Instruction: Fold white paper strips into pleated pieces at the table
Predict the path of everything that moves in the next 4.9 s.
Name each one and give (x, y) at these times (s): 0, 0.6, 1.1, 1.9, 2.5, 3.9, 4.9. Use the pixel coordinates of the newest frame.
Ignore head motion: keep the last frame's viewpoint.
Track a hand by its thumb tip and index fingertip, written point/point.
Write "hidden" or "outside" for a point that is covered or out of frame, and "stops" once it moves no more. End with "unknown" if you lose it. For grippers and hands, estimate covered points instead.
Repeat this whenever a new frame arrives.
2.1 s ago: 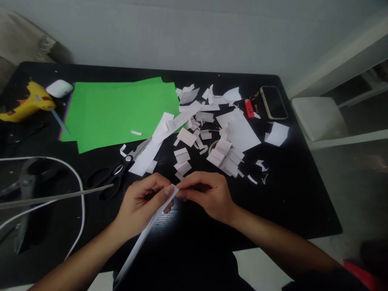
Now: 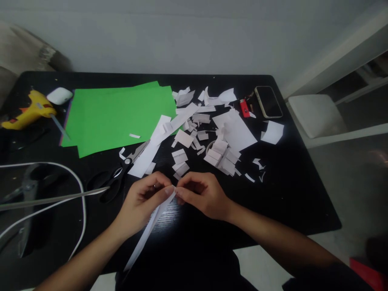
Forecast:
long folded white paper strip: (151, 226) (160, 221) (159, 222) (159, 215) (161, 210) (163, 205) (166, 198)
left hand: (173, 187)/(172, 194) (175, 186)/(175, 193) (175, 185)/(172, 193) (178, 187)/(177, 195) (178, 189)/(177, 184) (176, 188)/(175, 187) (177, 188)/(177, 192)
right hand: (173, 197)/(177, 194) (179, 183)/(183, 186) (178, 181)/(181, 188) (177, 179)/(181, 185) (181, 173)/(183, 180) (176, 180)/(179, 180) (176, 181)/(180, 179)

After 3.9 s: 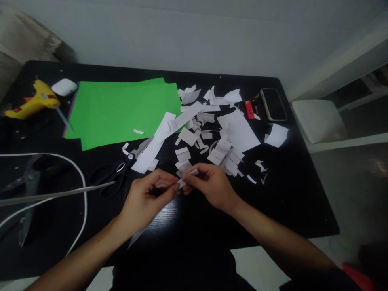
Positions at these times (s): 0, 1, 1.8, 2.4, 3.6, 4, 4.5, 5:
long folded white paper strip: (166, 202) (168, 195) (168, 198) (167, 199) (175, 224) (175, 224) (177, 218) (188, 218)
left hand: (179, 186)/(178, 185) (180, 185)/(179, 190) (180, 184)/(183, 190) (180, 185)/(181, 194) (164, 227)/(166, 223) (166, 227)/(167, 226) (161, 218)/(164, 217) (164, 200)/(163, 195)
right hand: (180, 178)/(182, 178) (180, 179)/(183, 177) (180, 179)/(184, 179) (179, 180)/(183, 182) (177, 229)/(181, 233) (174, 226)/(181, 236) (174, 219)/(177, 232) (165, 208)/(171, 218)

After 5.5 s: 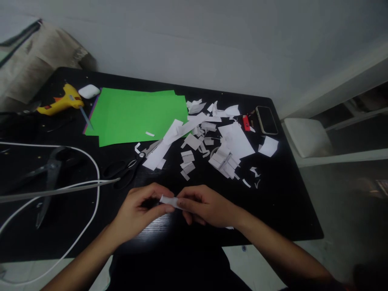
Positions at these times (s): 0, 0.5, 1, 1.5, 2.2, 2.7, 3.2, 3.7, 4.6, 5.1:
left hand: (172, 205)/(172, 199) (171, 198)/(174, 196) (169, 194)/(169, 190) (164, 190)/(166, 185) (167, 194)/(168, 187) (167, 194)/(167, 194) (164, 191)/(164, 197) (162, 190)/(163, 195) (164, 194)/(166, 191) (164, 194)/(166, 193)
right hand: (175, 201)/(175, 211) (174, 203)/(176, 212) (173, 196)/(175, 204) (172, 192)/(175, 198) (168, 193)/(173, 195) (168, 192)/(169, 193) (166, 196)/(167, 195) (173, 193)/(172, 204) (166, 190)/(171, 193) (167, 194)/(170, 196)

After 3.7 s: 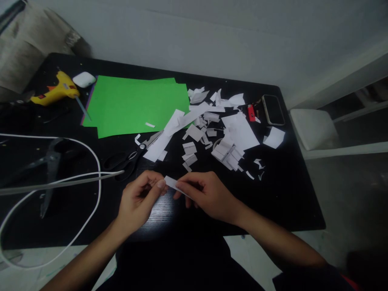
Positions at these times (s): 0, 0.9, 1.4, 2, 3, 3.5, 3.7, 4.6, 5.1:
long folded white paper strip: (197, 199) (199, 203) (198, 204) (195, 202) (196, 200) (200, 196) (198, 196) (193, 196) (186, 203)
left hand: (164, 182)/(165, 187) (166, 186)/(168, 183) (166, 186)/(168, 185) (163, 183)/(164, 189) (165, 185)/(168, 192) (168, 185)/(169, 191) (166, 185)/(168, 191) (173, 192)/(175, 192) (170, 198)/(172, 197)
right hand: (175, 185)/(174, 196) (168, 182)/(173, 185) (169, 186)/(172, 188) (171, 184)/(170, 194) (171, 193)/(171, 201) (174, 193)/(170, 196) (173, 192)/(170, 195) (175, 195)/(176, 202) (176, 203)/(178, 211)

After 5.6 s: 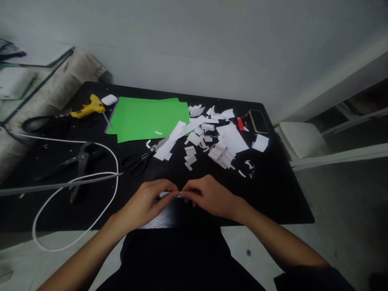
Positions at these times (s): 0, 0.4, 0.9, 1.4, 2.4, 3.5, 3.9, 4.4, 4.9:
long folded white paper strip: (184, 195) (182, 195) (181, 195) (179, 194) (180, 191) (178, 193) (173, 194) (169, 194) (170, 188)
left hand: (176, 192)/(178, 197) (172, 192)/(174, 196) (174, 192)/(176, 197) (175, 192)/(177, 197) (176, 191)/(178, 193) (177, 193)/(178, 196) (178, 193)/(179, 197) (180, 193)/(181, 197) (167, 181)/(163, 166)
right hand: (181, 195)/(183, 201) (183, 194)/(183, 200) (180, 195)/(181, 200) (181, 195)/(181, 200) (184, 193)/(184, 197) (182, 194)/(183, 197) (180, 195)/(182, 199) (182, 194)/(183, 197) (188, 183)/(186, 176)

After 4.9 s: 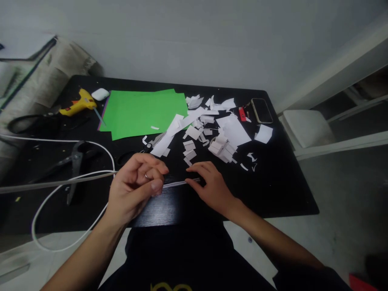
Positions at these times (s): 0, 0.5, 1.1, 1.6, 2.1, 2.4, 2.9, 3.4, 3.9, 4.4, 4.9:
left hand: (163, 181)/(157, 165) (157, 183)/(156, 166) (156, 192)/(150, 179) (155, 205)/(149, 185) (160, 204)/(149, 189) (174, 206)/(163, 187) (177, 208)/(171, 193) (177, 208)/(171, 193) (175, 203)/(164, 191) (160, 193)/(158, 190) (172, 196)/(173, 176)
right hand: (188, 179)/(186, 172) (185, 178)/(179, 179) (176, 185)/(173, 183) (166, 212)/(164, 204) (170, 213)/(171, 210) (171, 219)/(176, 212) (172, 225)/(177, 215) (174, 222)/(181, 216) (183, 200)/(189, 187) (186, 183)/(181, 181) (185, 186)/(173, 181)

